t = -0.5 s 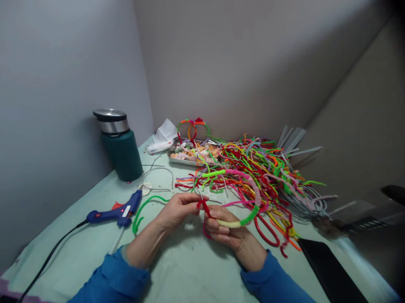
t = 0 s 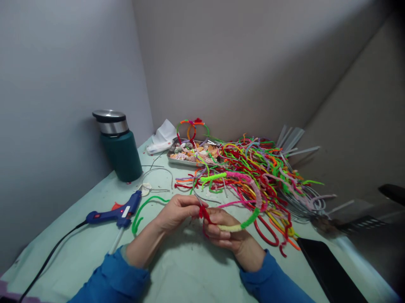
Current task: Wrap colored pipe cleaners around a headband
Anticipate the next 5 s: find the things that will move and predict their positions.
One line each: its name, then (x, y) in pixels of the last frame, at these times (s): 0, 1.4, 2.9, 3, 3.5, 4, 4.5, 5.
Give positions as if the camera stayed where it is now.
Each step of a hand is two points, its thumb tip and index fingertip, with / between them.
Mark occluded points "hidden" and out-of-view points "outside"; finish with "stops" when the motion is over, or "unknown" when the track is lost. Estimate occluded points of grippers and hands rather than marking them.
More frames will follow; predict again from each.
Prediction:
multicolored fuzzy headband: (256, 189) (250, 187) (254, 186) (254, 187) (254, 198) (203, 232) (234, 220) (207, 222)
red pipe cleaner: (204, 213) (202, 206) (205, 208) (204, 210) (201, 207) (200, 205) (199, 204) (197, 203)
left hand: (201, 210)/(203, 212) (200, 196)/(202, 201) (202, 206)/(205, 203) (202, 207)/(204, 206) (200, 202)/(198, 204) (197, 197)/(198, 196) (199, 197)/(198, 198) (198, 194)/(195, 199)
right hand: (210, 219)/(205, 217) (207, 212)/(209, 215) (211, 217)/(209, 216) (210, 218)/(208, 217) (206, 213)/(203, 212) (197, 211)/(197, 214) (201, 208)/(201, 212) (197, 206)/(198, 211)

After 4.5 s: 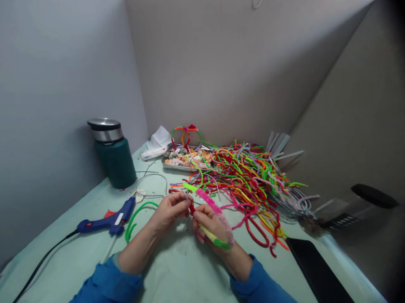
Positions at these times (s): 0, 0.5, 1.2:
multicolored fuzzy headband: (225, 223) (200, 226) (139, 213)
red pipe cleaner: (192, 208) (190, 208) (179, 211)
left hand: (191, 202)/(191, 202) (191, 199)/(189, 204) (184, 193)/(185, 199)
right hand: (194, 212)/(194, 216) (190, 211)/(191, 216) (209, 188)/(210, 194)

